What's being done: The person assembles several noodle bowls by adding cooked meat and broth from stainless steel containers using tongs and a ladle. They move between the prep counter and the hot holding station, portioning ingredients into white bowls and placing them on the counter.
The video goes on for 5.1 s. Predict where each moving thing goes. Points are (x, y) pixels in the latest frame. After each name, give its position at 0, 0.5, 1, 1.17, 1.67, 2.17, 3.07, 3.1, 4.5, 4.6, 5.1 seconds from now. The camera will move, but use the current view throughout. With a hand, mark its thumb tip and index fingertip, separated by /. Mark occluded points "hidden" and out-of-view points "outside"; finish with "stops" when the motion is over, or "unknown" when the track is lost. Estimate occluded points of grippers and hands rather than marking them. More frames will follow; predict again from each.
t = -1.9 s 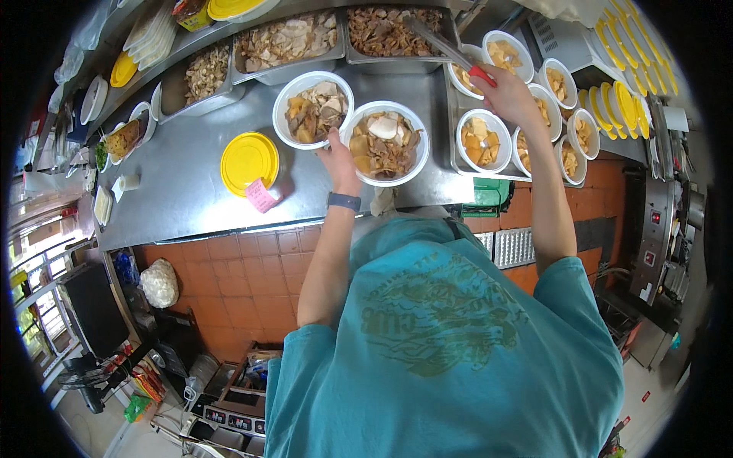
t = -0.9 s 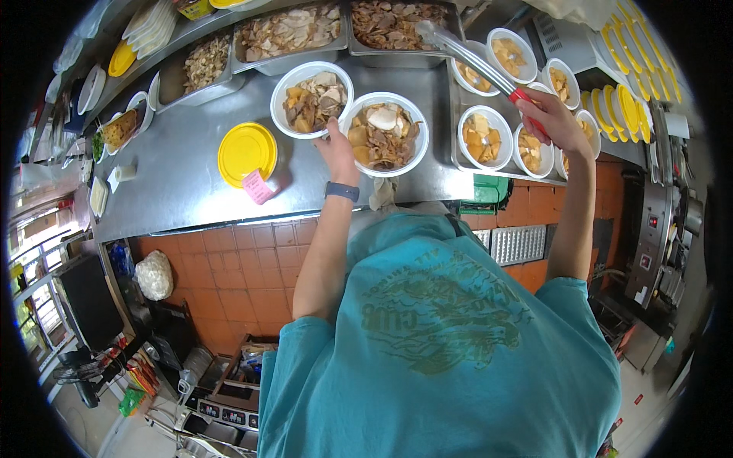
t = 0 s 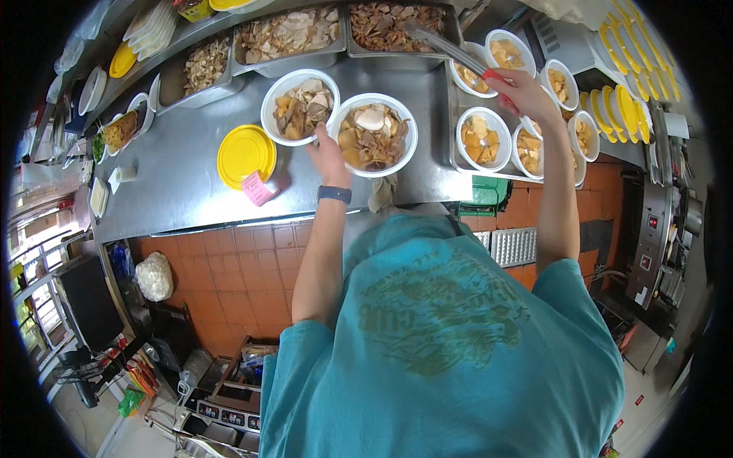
white plastic bowl of meat and potatoes: (301, 108) (306, 100) (301, 106) (304, 107) (307, 110) (284, 128) (209, 298) (207, 309) (215, 381) (206, 374) (169, 290)
white plastic bowl of meat and potatoes: (374, 135) (377, 134) (371, 145) (374, 149) (373, 155) (358, 174) (251, 268) (247, 283) (247, 370) (239, 366) (219, 297)
long steel tongs with red handle: (464, 60) (462, 141) (446, 154) (429, 172) (441, 183) (447, 137) (234, 177) (221, 198) (189, 311) (193, 299) (207, 102)
left hand: (320, 125)/(316, 126) (324, 120)/(319, 119) (320, 130)/(310, 127) (322, 133)/(311, 128) (325, 136)/(312, 130) (299, 160)/(301, 153) (228, 306)/(237, 291) (225, 315)/(232, 299) (227, 388)/(232, 372) (218, 381)/(224, 366) (181, 308)/(191, 296)
right hand: (488, 81)/(482, 79) (502, 174)/(498, 155) (486, 183)/(484, 162) (471, 194)/(468, 171) (480, 210)/(475, 186) (465, 184)/(452, 178) (263, 201)/(264, 207) (249, 215)/(252, 222) (203, 326)/(221, 324) (206, 315)/(218, 311) (224, 120)/(247, 103)

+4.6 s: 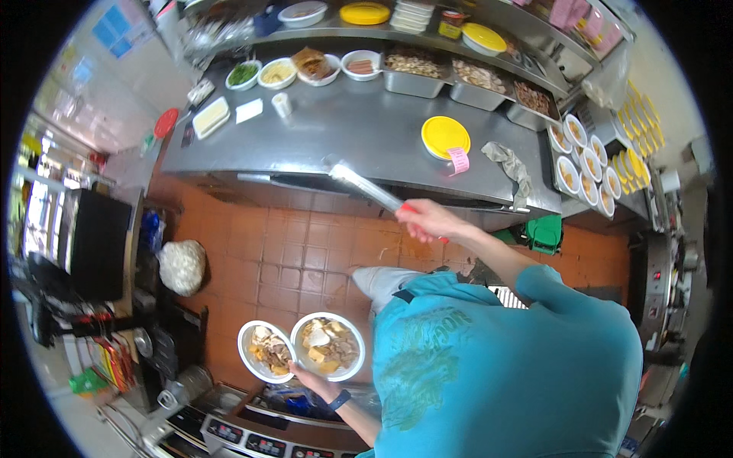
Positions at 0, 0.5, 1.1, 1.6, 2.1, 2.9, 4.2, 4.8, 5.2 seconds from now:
white plastic bowl of meat and potatoes: (268, 352) (292, 213) (369, 112) (390, 98) (400, 98) (401, 99) (404, 93) (404, 95) (395, 100)
white plastic bowl of meat and potatoes: (328, 347) (359, 238) (408, 151) (412, 139) (412, 143) (413, 145) (420, 137) (419, 139) (415, 142)
long steel tongs with red handle: (380, 196) (443, 71) (413, 67) (427, 67) (425, 77) (431, 69) (423, 84) (433, 71) (412, 68)
left hand: (290, 362)/(296, 349) (308, 231)/(313, 233) (376, 124)/(368, 132) (390, 109)/(385, 113) (398, 110)/(390, 114) (398, 112)/(391, 116) (402, 105)/(397, 111) (403, 107)/(395, 112) (395, 111)/(388, 117)
right hand: (397, 212)/(399, 221) (458, 85)/(469, 86) (422, 72)/(431, 72) (437, 73)/(447, 82) (445, 83)/(452, 83) (450, 76)/(457, 78) (442, 87)/(448, 97) (455, 78)/(462, 88) (419, 69)/(438, 73)

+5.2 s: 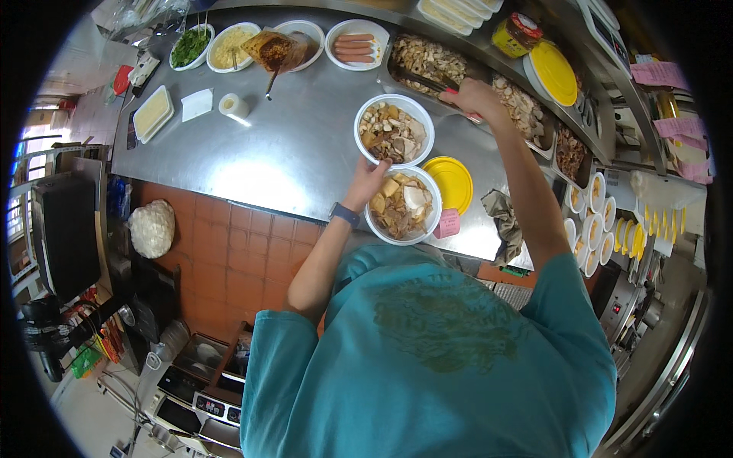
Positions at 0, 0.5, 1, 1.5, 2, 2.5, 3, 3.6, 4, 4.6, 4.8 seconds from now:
white plastic bowl of meat and potatoes: (394, 132) (355, 105) (357, 100) (352, 100) (339, 105) (348, 96) (344, 101) (336, 104) (317, 126) (304, 154) (286, 170)
white plastic bowl of meat and potatoes: (403, 205) (403, 160) (411, 150) (410, 148) (402, 148) (411, 140) (408, 145) (399, 152) (388, 164) (381, 182) (365, 194)
long steel tongs with red handle: (433, 85) (455, 92) (442, 172) (473, 117) (440, 82) (472, 114) (444, 172) (463, 149) (440, 182) (450, 190) (425, 221)
left hand: (388, 157)/(378, 150) (367, 128)/(350, 126) (371, 122)/(360, 121) (367, 122)/(358, 119) (356, 127)/(343, 126) (368, 117)/(355, 119) (363, 122)/(349, 122) (353, 129)/(337, 125) (339, 148)/(324, 147) (330, 174)/(314, 172) (312, 191)/(301, 187)
right hand: (443, 90)/(467, 106) (462, 97)/(466, 113) (466, 197)/(472, 195) (490, 155)/(495, 156) (446, 92)/(463, 102) (492, 145)/(490, 153) (466, 202)/(475, 193) (484, 193)/(484, 194) (462, 214)/(475, 211) (481, 217)/(486, 209) (461, 246)/(467, 234)

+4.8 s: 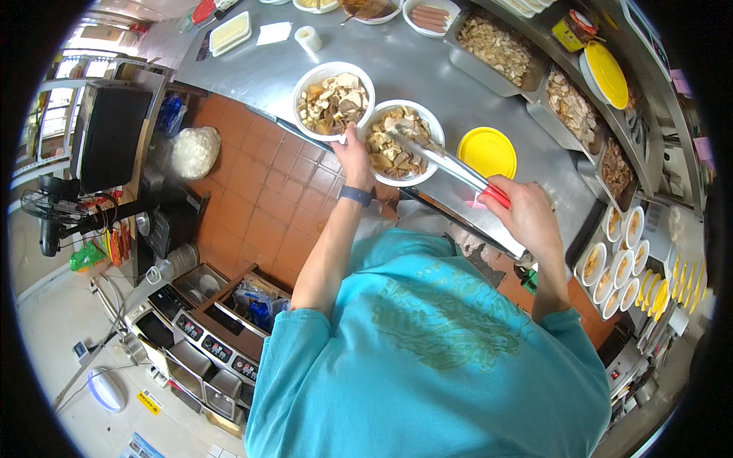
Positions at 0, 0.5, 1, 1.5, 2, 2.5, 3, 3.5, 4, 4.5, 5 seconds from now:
white plastic bowl of meat and potatoes: (333, 101) (259, 131) (186, 187) (169, 253) (160, 331) (208, 409) (248, 433) (249, 429) (263, 428) (305, 439) (336, 434)
white plastic bowl of meat and potatoes: (402, 143) (321, 161) (229, 186) (188, 228) (161, 296) (190, 371) (224, 394) (225, 388) (242, 390) (282, 406) (310, 402)
long steel tongs with red handle: (451, 164) (328, 154) (190, 218) (157, 241) (110, 267) (135, 355) (154, 376) (175, 376) (175, 370) (182, 366) (188, 375)
left hand: (352, 124)/(343, 122) (277, 151)/(268, 151) (200, 196)/(203, 192) (177, 253)/(184, 249) (167, 330)/(170, 321) (206, 401)/(206, 392) (241, 423)/(243, 416) (238, 417)/(244, 409) (250, 416)/(259, 407) (296, 432)/(301, 422) (329, 427)/(328, 415)
right hand: (484, 199)/(493, 192) (360, 172)/(382, 166) (208, 216)/(214, 201) (163, 226)/(165, 218) (111, 253)/(132, 261) (129, 340)/(141, 338) (148, 362)/(150, 357) (164, 358)/(164, 357) (164, 354)/(163, 356) (172, 355)/(167, 352) (179, 368)/(175, 368)

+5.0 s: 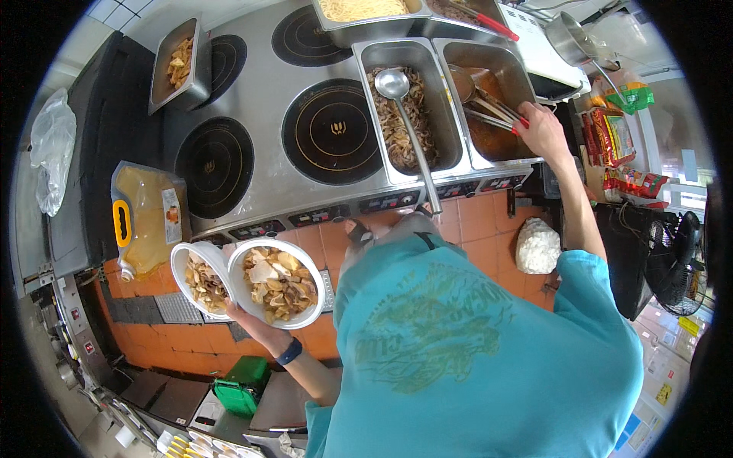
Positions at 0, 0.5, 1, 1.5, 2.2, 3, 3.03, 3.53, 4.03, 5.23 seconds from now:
white plastic bowl of meat and potatoes: (204, 281) (213, 289) (216, 293) (214, 309) (225, 330) (228, 333) (228, 333) (229, 319) (236, 326) (308, 292)
white plastic bowl of meat and potatoes: (277, 283) (281, 287) (279, 288) (273, 299) (276, 313) (281, 317) (281, 316) (283, 307) (286, 317) (380, 282)
long steel tongs with red handle: (497, 112) (508, 122) (508, 122) (508, 122) (508, 122) (508, 122) (508, 122) (508, 122) (508, 122) (500, 117)
steel pan of shredded meat with a ladle: (410, 110) (412, 111) (395, 110) (274, 136) (185, 174) stops
steel pan of noodles: (366, 11) (366, 11) (366, 11) (366, 11) (366, 11) (343, 21) (342, 25) (299, 107) (280, 129) (280, 129)
left hand: (228, 300)/(239, 278) (231, 306)/(243, 284) (234, 308)/(245, 287) (234, 322)/(242, 298) (243, 339)/(249, 315) (248, 341)/(253, 316) (248, 341)/(253, 316) (248, 330)/(255, 306) (255, 339)/(262, 316) (346, 315)/(336, 292)
right hand: (517, 119)/(524, 110) (465, 173)/(457, 173) (432, 165)/(434, 165) (322, 173)/(324, 173) (354, 39)/(343, 47) (338, 50)/(338, 54) (337, 56)/(337, 60) (298, 163)/(295, 173) (273, 225)/(270, 229) (517, 136)/(521, 116)

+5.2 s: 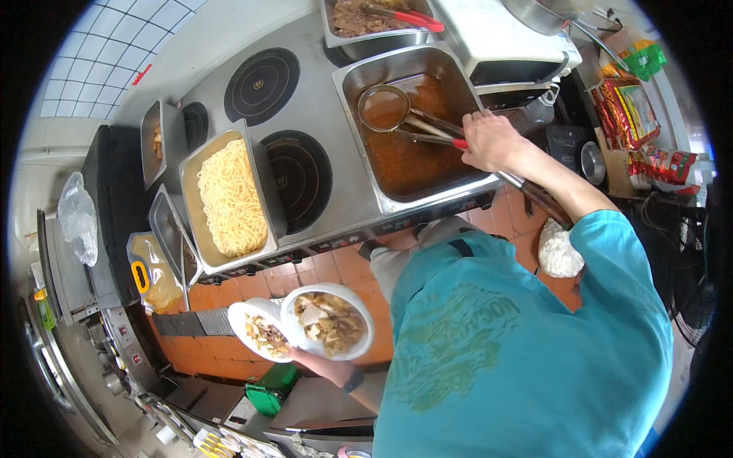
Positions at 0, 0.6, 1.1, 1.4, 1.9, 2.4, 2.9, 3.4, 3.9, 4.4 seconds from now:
white plastic bowl of meat and potatoes: (262, 331) (261, 302) (267, 309) (277, 335) (263, 346) (231, 349) (234, 360) (228, 355) (231, 359) (228, 351)
white plastic bowl of meat and potatoes: (328, 322) (337, 302) (344, 302) (347, 323) (325, 338) (284, 336) (277, 343) (271, 345) (277, 349) (278, 346)
long steel tongs with red handle: (447, 134) (471, 121) (435, 81) (434, 79) (461, 142) (454, 155) stops
steel pan of noodles: (230, 197) (230, 197) (230, 197) (230, 197) (230, 197) (230, 197) (232, 205) (226, 209) (221, 222) (225, 220)
left hand: (287, 351)/(293, 329) (286, 322)/(296, 298) (291, 328)/(299, 304) (302, 350)/(309, 324) (284, 359)/(292, 335) (249, 359)/(254, 339) (249, 366)/(253, 347) stops
right hand: (468, 154)/(474, 126) (511, 134)/(521, 126) (483, 96)/(489, 103) (479, 97)/(489, 102) (487, 154)/(500, 134) (316, 212)/(320, 188) (283, 209)/(284, 195) (272, 214)/(267, 195) (262, 226)/(264, 203) (304, 222)/(309, 209)

